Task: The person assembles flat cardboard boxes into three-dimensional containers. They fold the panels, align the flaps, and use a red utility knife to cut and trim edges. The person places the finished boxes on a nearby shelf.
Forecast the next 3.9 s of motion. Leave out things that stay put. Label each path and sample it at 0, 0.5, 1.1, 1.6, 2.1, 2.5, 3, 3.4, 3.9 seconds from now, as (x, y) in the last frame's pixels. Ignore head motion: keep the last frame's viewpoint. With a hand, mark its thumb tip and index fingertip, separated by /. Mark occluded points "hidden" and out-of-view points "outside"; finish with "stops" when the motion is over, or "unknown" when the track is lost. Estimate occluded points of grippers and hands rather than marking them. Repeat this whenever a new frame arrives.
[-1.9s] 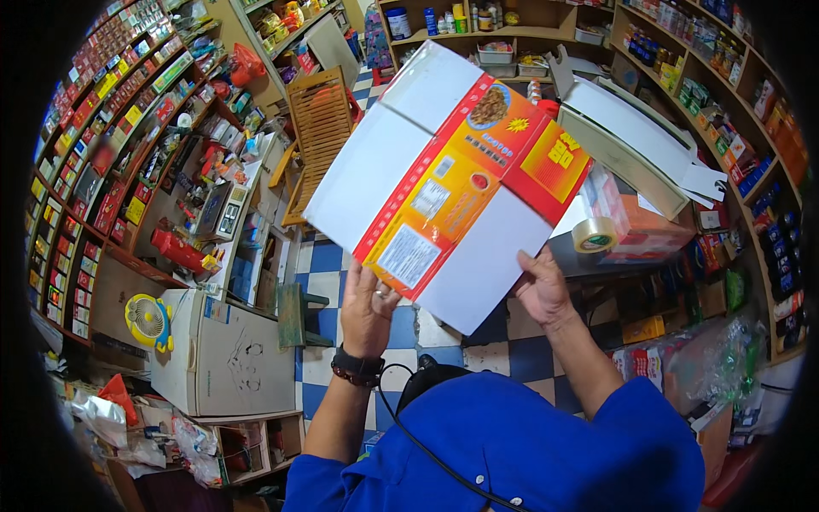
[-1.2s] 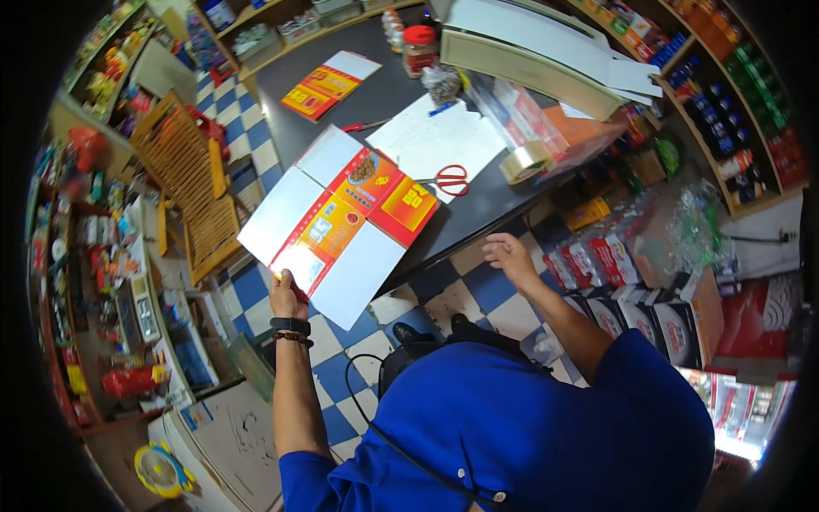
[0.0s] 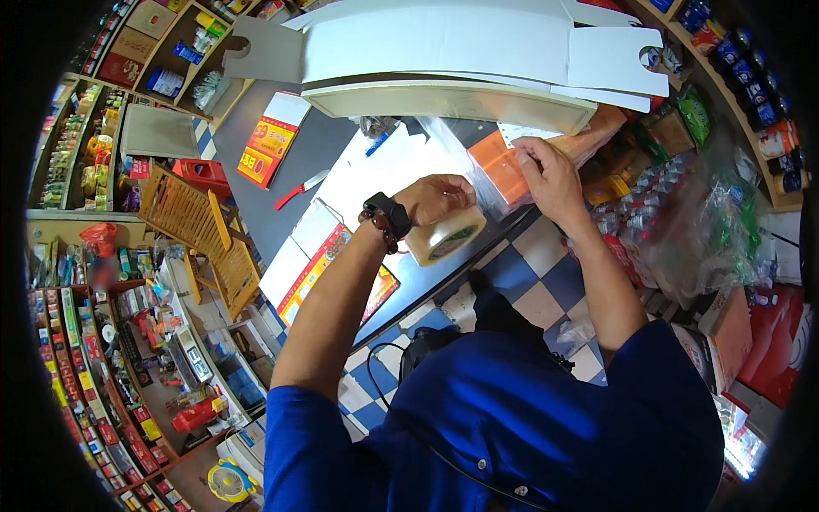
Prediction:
large red, yellow and white flattened box: (320, 266) (320, 266) (320, 266) (323, 283) (309, 293) stops
roll of clear packing tape: (447, 236) (318, 278) (344, 403) (373, 394) (346, 358) (339, 374) (339, 365) (339, 357) (339, 349)
red-handled scissors: (392, 236) (392, 236) (429, 220) (415, 218) stops
left hand: (469, 204)/(473, 205) (318, 225)/(319, 226) (317, 383)/(324, 383) (349, 376)/(357, 375) (338, 343)/(335, 342) (346, 368)/(326, 355) (345, 342)/(343, 351) (339, 339)/(338, 347) (331, 332)/(323, 342)
right hand: (523, 155)/(519, 143) (466, 227)/(455, 219) (445, 222)/(440, 214) (397, 299)/(384, 281) (322, 315)/(327, 312) (318, 233)/(324, 236) (335, 212)/(341, 212) (337, 209)/(344, 209) (349, 200)/(352, 202)

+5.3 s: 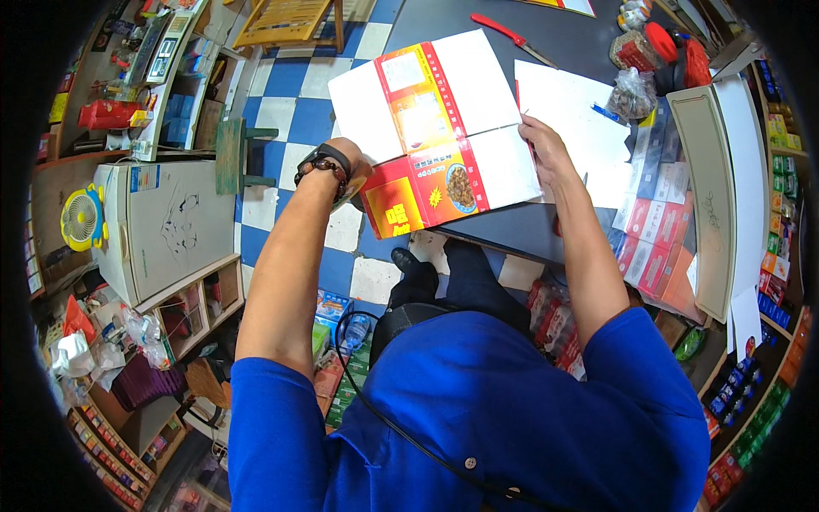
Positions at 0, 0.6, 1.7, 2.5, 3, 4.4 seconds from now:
large red, yellow and white flattened box: (435, 132) (430, 137) (422, 140) (412, 156) (408, 157) (415, 140)
roll of clear packing tape: (346, 189) (333, 199) (323, 204) (330, 220) (351, 244) (387, 243)
left hand: (371, 175)/(352, 165) (365, 179)/(347, 174) (362, 195)/(344, 164) (352, 207)/(339, 195) (370, 214)/(363, 221) (392, 228)/(394, 219)
right hand: (519, 126)/(512, 122) (525, 128)/(527, 120) (507, 127)/(501, 135) (500, 130)/(497, 138) (475, 144)/(489, 125) unknown

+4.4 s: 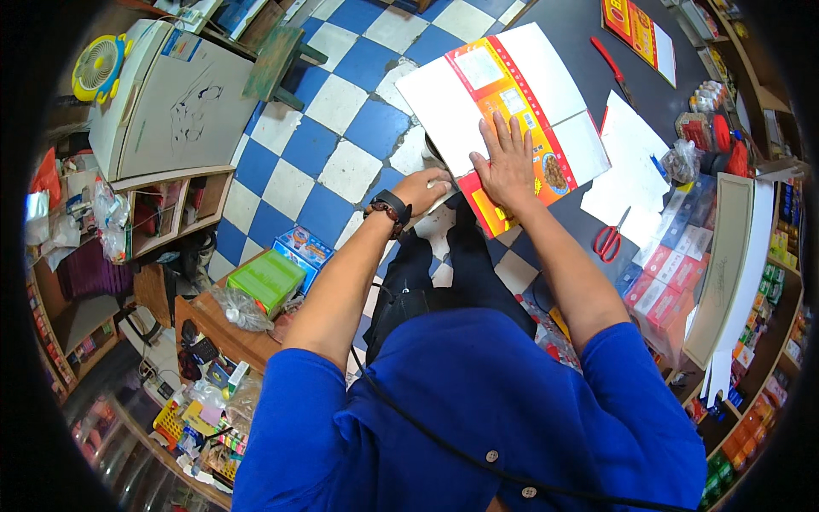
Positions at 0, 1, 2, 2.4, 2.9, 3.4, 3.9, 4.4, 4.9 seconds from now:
roll of clear packing tape: (435, 198) (420, 210) (400, 210) (405, 216) (409, 218) (411, 221) (377, 211) (465, 226) (645, 315)
red-handled scissors: (612, 238) (612, 238) (599, 225) (481, 245) (466, 221) (463, 214) (462, 236) (595, 238) (612, 246)
left hand: (449, 185)/(449, 178) (434, 184)/(432, 185) (413, 180)/(412, 184) (429, 189)/(429, 192) (432, 189)/(433, 194) (435, 192)/(435, 197) (401, 192)/(401, 193) (469, 186)/(478, 181) (624, 289)/(620, 282)

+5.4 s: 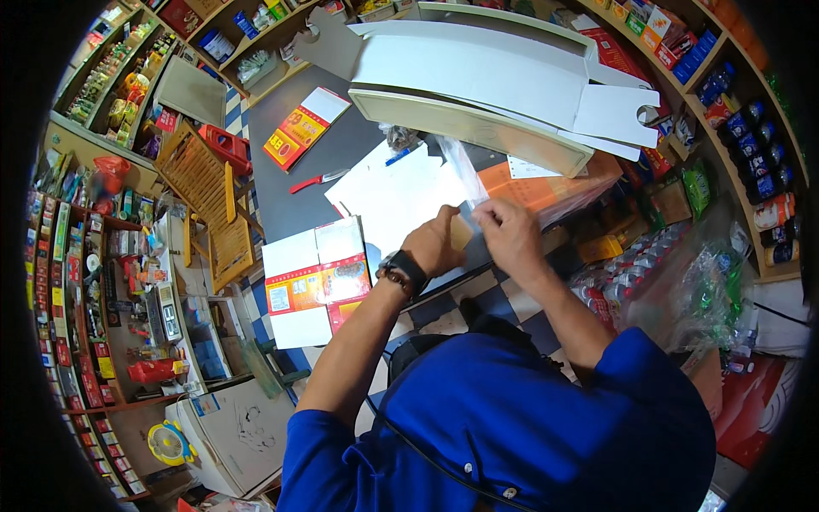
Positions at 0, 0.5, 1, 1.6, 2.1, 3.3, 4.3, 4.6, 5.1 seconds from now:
large red, yellow and white flattened box: (317, 282) (317, 282) (317, 282) (278, 302) (254, 309) (174, 257) (171, 306) (180, 298) (191, 238)
roll of clear packing tape: (461, 230) (480, 213) (458, 226) stops
left hand: (460, 254)/(453, 211) (471, 235)/(464, 191) (328, 348)/(328, 348) (240, 329)/(227, 321) (194, 331)/(183, 321) (154, 356)/(155, 336) (161, 367)/(163, 352) (164, 353)/(165, 340) (167, 282)/(170, 275)
right hand: (480, 212)/(482, 212) (513, 178)/(516, 149) (382, 338)/(358, 327) (285, 293)/(250, 302) (193, 307)/(176, 309) (162, 189)/(170, 200) (180, 297)/(187, 300) (207, 291)/(212, 296) (207, 249)/(213, 248)

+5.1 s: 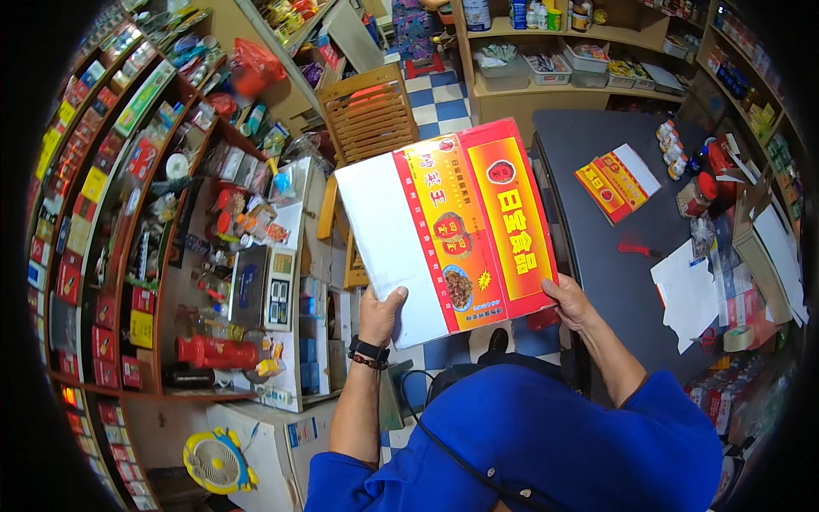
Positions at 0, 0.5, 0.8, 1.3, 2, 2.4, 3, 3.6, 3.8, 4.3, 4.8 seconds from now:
large red, yellow and white flattened box: (450, 233) (485, 125) (449, 68) (465, 70) (526, 38) (566, 17) (612, 31) (639, 35) (649, 44) (665, 64) (671, 75)
left hand: (405, 291)/(396, 275) (413, 155)/(410, 142) (386, 102)/(389, 96) (422, 105)/(425, 102) (492, 60)/(499, 63) (535, 39)/(543, 42) (574, 43)/(584, 50) (626, 58)/(629, 63) (640, 66)/(642, 69) (662, 82)/(663, 84) (660, 88)/(660, 79)
right hand: (545, 281)/(530, 276) (579, 209)/(575, 204) (554, 123)/(561, 112) (527, 131)/(531, 130) (589, 142)/(582, 143) (571, 151)/(566, 149) (578, 157)/(565, 157) (591, 124)/(580, 124) (632, 90)/(628, 96) (685, 139)/(693, 144) (683, 139)/(693, 146)

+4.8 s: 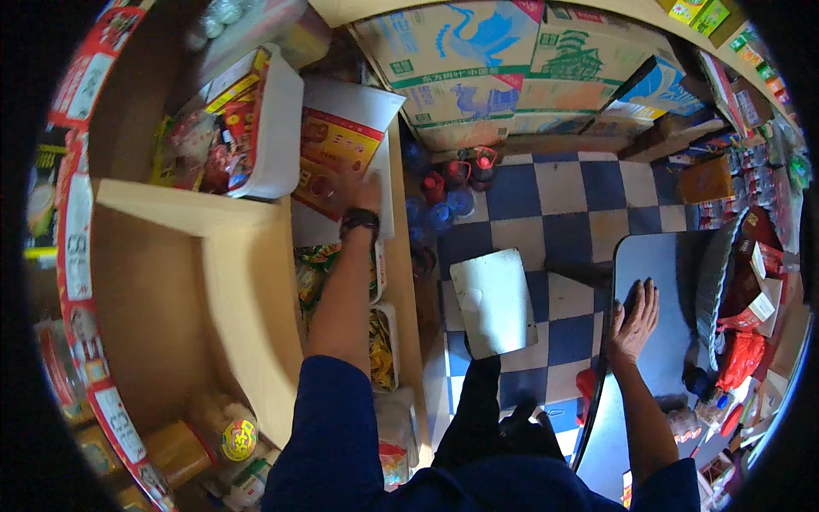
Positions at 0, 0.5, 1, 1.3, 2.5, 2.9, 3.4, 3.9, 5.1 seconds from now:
large red, yellow and white flattened box: (340, 143) (329, 153) (317, 120) (326, 113) stops
left hand: (364, 177)/(332, 164) (312, 197)/(291, 203) (321, 133)/(319, 138) (372, 138)/(342, 119) (402, 190)/(373, 157) (410, 212)/(385, 178) (518, 352)/(514, 334) (499, 406)/(493, 390) (471, 403)/(467, 401)

